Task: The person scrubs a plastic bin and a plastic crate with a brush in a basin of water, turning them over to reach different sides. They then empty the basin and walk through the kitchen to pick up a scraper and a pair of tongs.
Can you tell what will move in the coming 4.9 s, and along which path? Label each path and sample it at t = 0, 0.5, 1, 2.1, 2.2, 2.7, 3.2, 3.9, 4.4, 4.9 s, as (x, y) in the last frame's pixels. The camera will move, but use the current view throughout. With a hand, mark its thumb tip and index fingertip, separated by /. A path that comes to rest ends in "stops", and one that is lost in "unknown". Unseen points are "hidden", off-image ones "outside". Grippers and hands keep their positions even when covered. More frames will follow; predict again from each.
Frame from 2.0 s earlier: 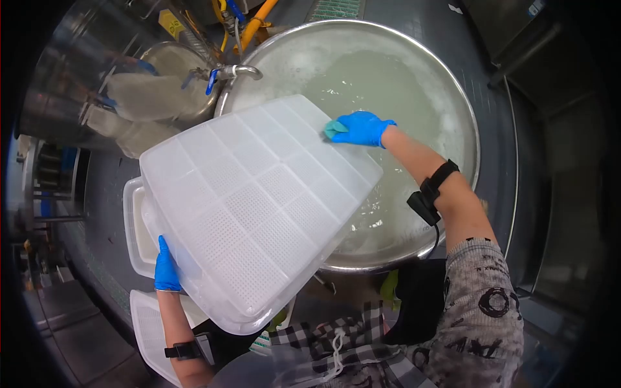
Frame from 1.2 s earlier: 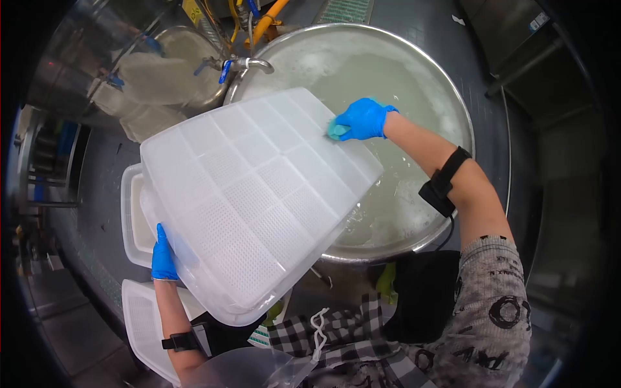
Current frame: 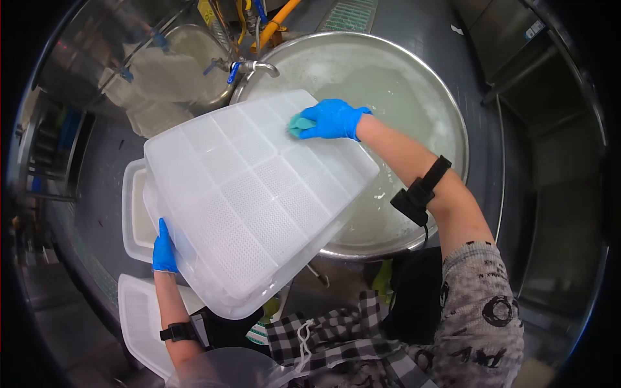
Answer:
white perforated plastic crate: (255, 199) (255, 200) (254, 201) (253, 202) (252, 204) (253, 202) (251, 204) (257, 210) (245, 211) (206, 254)
teal scrub brush: (302, 124) (331, 126) (337, 133) (371, 139) (362, 149) (359, 145) (306, 142) (274, 95) (349, 164) (385, 241)
right hand: (317, 134)/(319, 125) (328, 138)/(331, 126) (340, 144)/(345, 132) (371, 151)/(373, 142) (368, 154)/(366, 146) (371, 152)/(367, 144) (315, 154)/(313, 140) (270, 108)/(278, 97) (334, 174)/(351, 157) (368, 243)/(384, 223)

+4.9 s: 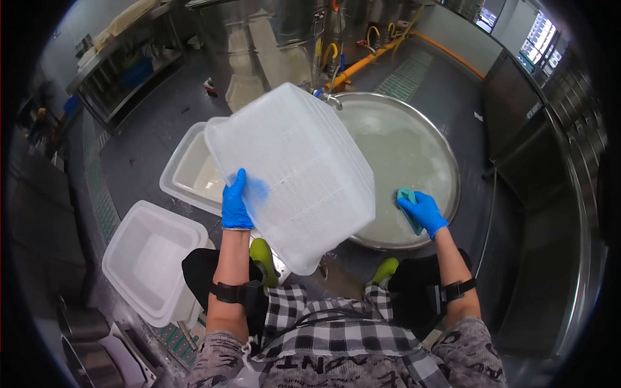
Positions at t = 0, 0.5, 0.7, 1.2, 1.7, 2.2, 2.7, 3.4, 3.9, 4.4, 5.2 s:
white perforated plastic crate: (293, 177) (205, 114) (189, 119) (213, 155) stops
teal scrub brush: (408, 207) (412, 216) (410, 211) (401, 207) (395, 208) (379, 217) (377, 219) (371, 235) (372, 266) (372, 249) (408, 258)
large stainless steel basin: (386, 170) (386, 170) (386, 170) (386, 170) (386, 170) (386, 170) (386, 170) (386, 170) (386, 170) (378, 153) (399, 147)
left hand: (240, 172)/(247, 168) (169, 89)/(169, 89) (166, 95)/(158, 92) (251, 163)/(245, 156) (261, 169)/(254, 153) (307, 196)/(302, 185) (301, 192)/(298, 186) (325, 203)/(324, 206) (309, 208)/(306, 218) (308, 203)/(316, 206) (330, 213)/(343, 214)
right hand: (400, 201)/(408, 199) (409, 207)/(410, 208) (407, 202)/(408, 202) (396, 201)/(399, 202) (391, 204)/(395, 204) (375, 216)/(377, 216) (376, 214)/(375, 214) (378, 228)/(375, 228) (384, 251)/(382, 252) (391, 244)/(378, 241) (424, 245)/(410, 246)

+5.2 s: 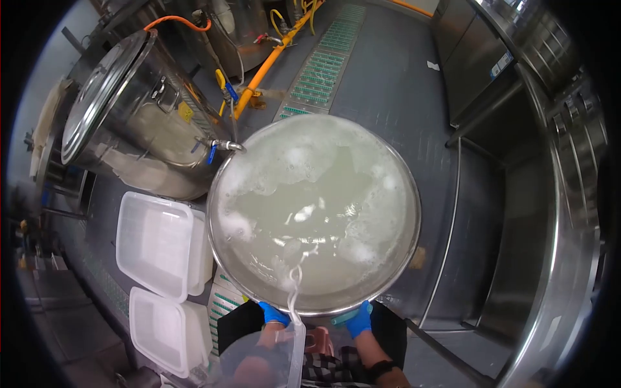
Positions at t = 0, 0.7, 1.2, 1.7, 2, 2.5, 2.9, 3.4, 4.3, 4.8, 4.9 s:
teal scrub brush: (349, 314) (372, 308) (362, 313) (359, 316) (364, 317) (376, 308) (367, 315) (359, 326) (366, 320) (369, 323) (369, 329)
large stainless steel basin: (313, 214) (322, 198) (320, 213) (322, 218) (329, 218) (336, 208) (335, 211) (323, 215) (335, 204) (328, 210) (330, 212)
left hand: (261, 296)/(277, 286) (263, 284)/(280, 274) (259, 290)/(279, 280) (264, 299)/(282, 290) (270, 302)/(287, 294) (283, 296)/(293, 296) (284, 301)/(287, 302) (280, 311)/(277, 306) (284, 312)/(288, 311) (267, 311)/(265, 306) (267, 314)/(265, 309)
right hand: (366, 301)/(355, 297) (394, 278)/(378, 277) (385, 290)/(372, 289) (378, 296)/(368, 296) (373, 298)/(371, 297) (384, 289)/(381, 288) (375, 299)/(371, 300) (367, 314)/(365, 312) (376, 305)/(371, 308) (380, 308)/(375, 308) (381, 311)/(376, 311)

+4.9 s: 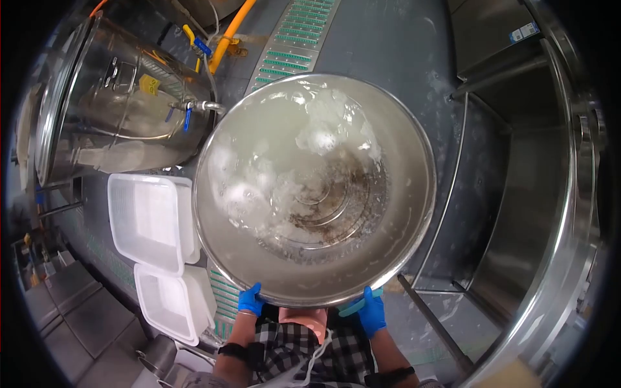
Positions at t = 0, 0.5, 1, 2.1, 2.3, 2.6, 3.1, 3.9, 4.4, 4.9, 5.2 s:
teal scrub brush: (358, 305) (402, 272) (431, 249) (400, 267) (397, 262) (411, 247) (419, 214) (444, 99) (431, 119) (440, 146) (446, 138)
large stainless steel basin: (314, 190) (321, 180) (339, 170) (317, 157) (314, 153) (319, 146) (323, 112) (348, 6) (349, 25) (348, 56) (351, 53)
left hand: (259, 285)/(257, 278) (280, 284)/(280, 277) (326, 278)/(319, 271) (299, 269)/(285, 260) (287, 261)/(272, 250) (297, 250)/(284, 238) (297, 207)/(290, 200) (306, 7)/(288, 8) (285, 51)/(274, 51) (296, 124)/(289, 122) (295, 123)/(292, 122)
right hand: (370, 288)/(365, 286) (409, 253)/(408, 247) (437, 227)/(432, 229) (408, 245)/(402, 245) (405, 240)/(399, 240) (417, 225)/(414, 225) (426, 189)/(422, 191) (448, 72)/(447, 79) (438, 94)/(433, 102) (446, 118)/(442, 125) (450, 110)/(446, 119)

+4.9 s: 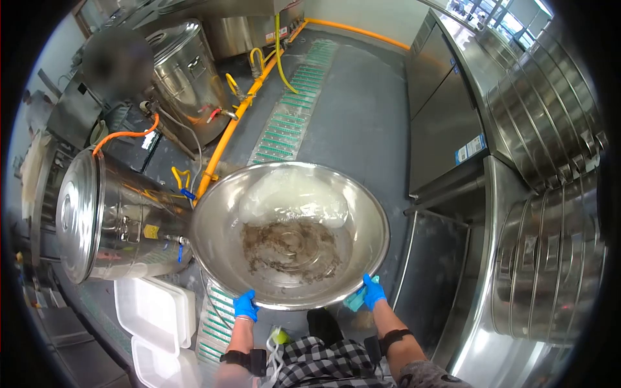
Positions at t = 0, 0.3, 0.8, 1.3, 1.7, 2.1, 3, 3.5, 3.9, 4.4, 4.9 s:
teal scrub brush: (358, 296) (363, 291) (376, 249) (372, 229) (347, 179) (281, 171) (178, 209) (365, 223) (374, 293) (344, 305) (303, 311)
large stainless steel basin: (289, 236) (291, 235) (294, 218) (293, 214) (294, 207) (278, 198) (252, 199) (306, 212) (303, 233) (294, 229) (282, 225)
left hand: (252, 291)/(248, 288) (251, 290)/(250, 287) (254, 260)/(253, 260) (245, 253)/(245, 252) (248, 263)/(247, 265) (251, 284)/(250, 285) (238, 302)/(240, 301) (282, 291)/(290, 289) (275, 301)/(276, 303) (256, 290)/(256, 294) (220, 278)/(221, 282)
right hand: (365, 274)/(364, 277) (369, 268)/(367, 273) (377, 223)/(376, 228) (369, 201)/(369, 206) (330, 155)/(331, 156) (257, 157)/(257, 155) (158, 200)/(162, 198) (347, 196)/(348, 196) (371, 274)/(370, 276) (344, 290)/(343, 291) (305, 297)/(304, 298)

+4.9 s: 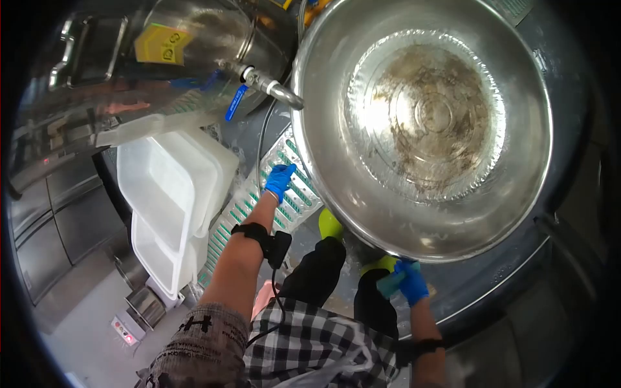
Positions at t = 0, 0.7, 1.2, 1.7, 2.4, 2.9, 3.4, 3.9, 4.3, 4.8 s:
teal scrub brush: (395, 281) (459, 312) (455, 361) (467, 384) (505, 360) outside outside outside outside outside
flexible metal hose: (259, 165) (254, 182) (193, 241) (318, 268) (403, 115) stops
left hand: (295, 166)/(293, 171) (256, 185)/(252, 186) (181, 275)/(180, 274) outside unknown
right hand: (411, 264)/(406, 260) (457, 307)/(457, 305) (458, 352)/(456, 349) (472, 377)/(471, 371) (506, 353)/(505, 349) outside/(457, 382) outside outside/(413, 384) outside/(416, 386) outside/(453, 383)

